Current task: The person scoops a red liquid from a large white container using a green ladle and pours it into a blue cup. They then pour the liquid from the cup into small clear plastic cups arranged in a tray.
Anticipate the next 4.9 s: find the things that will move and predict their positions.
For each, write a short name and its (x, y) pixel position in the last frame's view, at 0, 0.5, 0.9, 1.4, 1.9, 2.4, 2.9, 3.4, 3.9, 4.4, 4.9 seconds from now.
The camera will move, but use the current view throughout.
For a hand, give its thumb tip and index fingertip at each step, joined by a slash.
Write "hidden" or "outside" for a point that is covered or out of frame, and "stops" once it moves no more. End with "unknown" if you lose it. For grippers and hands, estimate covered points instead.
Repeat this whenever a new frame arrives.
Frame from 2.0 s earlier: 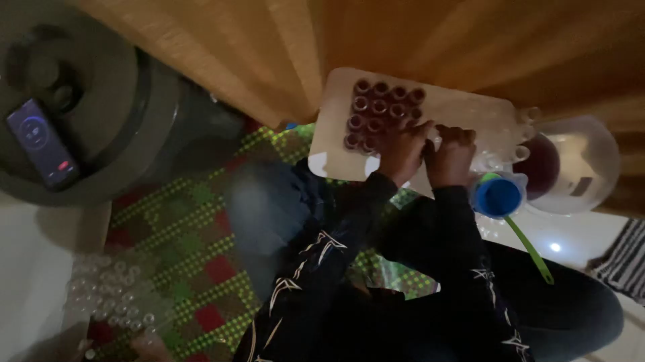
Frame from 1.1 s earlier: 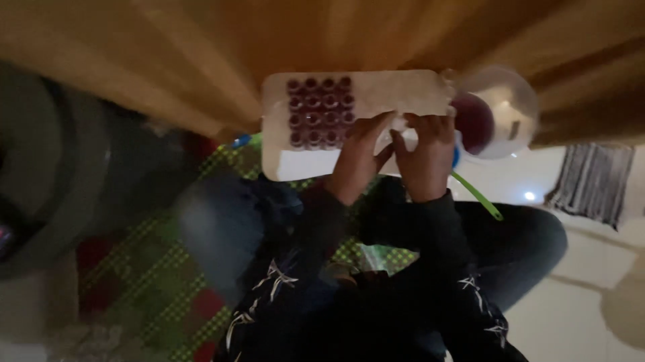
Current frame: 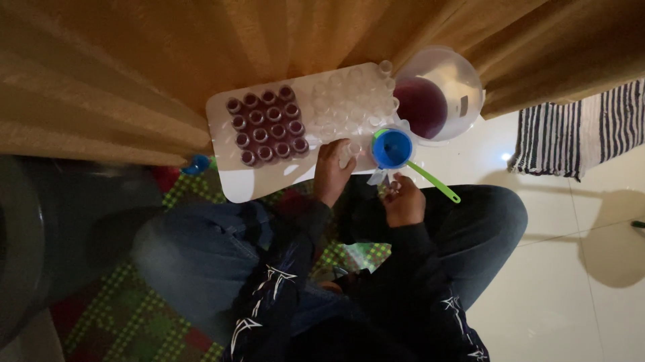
blue plastic funnel: (392, 149) (392, 149) (396, 149) (396, 143) (355, 143) (353, 146) (355, 146) stops
green plastic ladle: (415, 168) (415, 168) (418, 169) (421, 166) (411, 161) (406, 159) (421, 164) (409, 166) (393, 172) stops
left hand: (354, 158)/(349, 140) (366, 165)/(359, 140) (396, 169)/(397, 135) (401, 164)/(394, 122) (356, 169)/(353, 120) (353, 170)/(350, 122) (358, 171)/(354, 125) (363, 171)/(355, 124) (366, 173)/(360, 129) stops
right hand: (399, 176)/(395, 177) (411, 169)/(418, 164) (422, 168)/(416, 163) (430, 165)/(421, 162) (417, 158)/(413, 157) (410, 158)/(405, 156) (432, 161)/(424, 162) (421, 165)/(411, 161) (397, 175)/(391, 177) (409, 174)/(400, 171) (401, 179)/(389, 179)

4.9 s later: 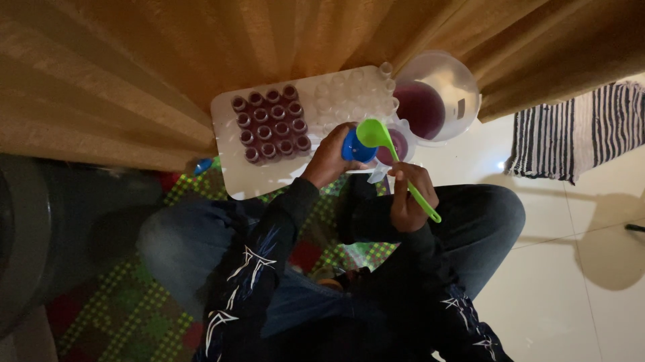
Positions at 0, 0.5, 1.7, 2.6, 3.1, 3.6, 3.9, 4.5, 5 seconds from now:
green plastic ladle: (396, 161) (419, 154) (425, 154) (416, 153) (403, 158) (422, 153) (401, 158) (418, 154) (399, 159)
right hand: (403, 168)/(392, 169) (423, 162)/(417, 160) (433, 159)/(429, 154) (420, 157)/(414, 152) (407, 162)/(400, 154) (428, 158)/(425, 153) (407, 166)/(398, 165) (422, 156)/(417, 153) (398, 164)/(392, 158)

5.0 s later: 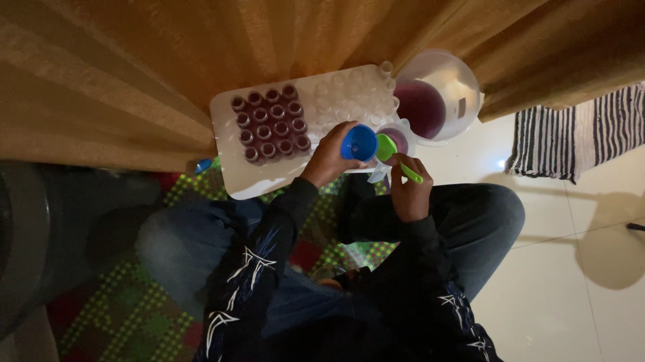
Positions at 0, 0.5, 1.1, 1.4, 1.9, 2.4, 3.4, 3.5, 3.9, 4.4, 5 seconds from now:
green plastic ladle: (398, 159) (416, 155) (380, 164) (377, 164) (405, 158) (398, 158) (398, 159) (397, 160) (401, 159) (410, 155) (395, 163)
right hand: (397, 164)/(391, 158) (421, 157)/(419, 154) (385, 170)/(379, 166) (373, 169)/(369, 162) (406, 165)/(401, 161) (400, 163)/(393, 153) (399, 160)/(393, 158) (398, 160)/(392, 157) (402, 160)/(395, 160) (414, 156)/(406, 158) (397, 168)/(394, 166)

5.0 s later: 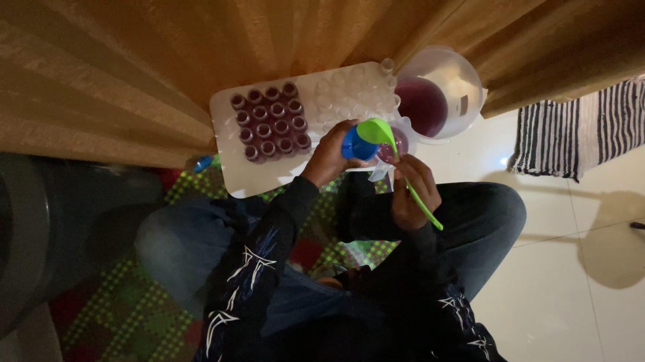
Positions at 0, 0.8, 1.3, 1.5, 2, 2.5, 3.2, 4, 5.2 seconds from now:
green plastic ladle: (397, 161) (398, 159) (403, 156) (409, 155) (415, 153) (397, 161) (397, 158) (420, 152) (414, 176)
right hand: (399, 167)/(395, 164) (399, 161)/(392, 156) (406, 160)/(397, 158) (413, 157)/(404, 156) (420, 158)/(408, 156) (399, 167)/(393, 166) (400, 158)/(392, 157) (425, 152)/(422, 152) (412, 181)/(406, 175)

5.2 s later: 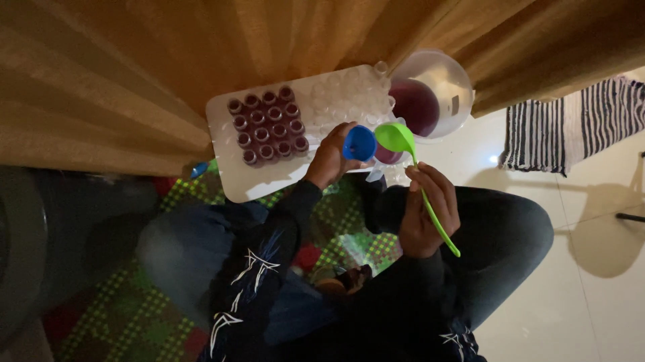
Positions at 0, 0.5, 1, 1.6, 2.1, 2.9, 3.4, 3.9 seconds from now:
green plastic ladle: (417, 173) (418, 163) (406, 155) (393, 154) (405, 150) (397, 160) (405, 154) (393, 156)
right hand: (415, 178)/(409, 172) (416, 166)/(411, 162) (408, 159)/(400, 153) (396, 158)/(390, 153) (408, 152)/(398, 152) (396, 170)/(390, 165) (407, 158)/(401, 152) (394, 157)/(388, 152)

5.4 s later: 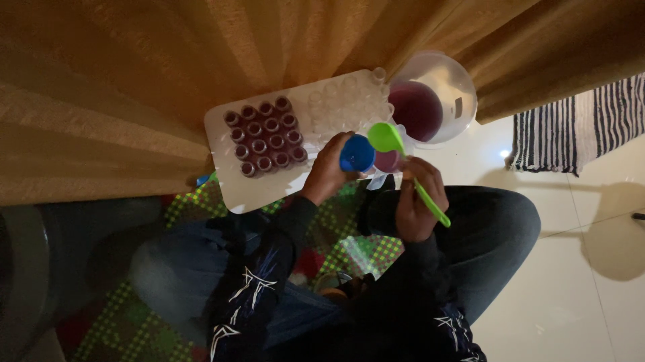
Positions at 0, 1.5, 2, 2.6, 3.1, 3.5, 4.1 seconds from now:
right hand: (412, 172)/(401, 168) (402, 168)/(394, 162) (402, 167)/(396, 160) (424, 163)/(420, 156) (406, 172)/(399, 167) (412, 162)/(407, 158) (400, 164)/(393, 160)

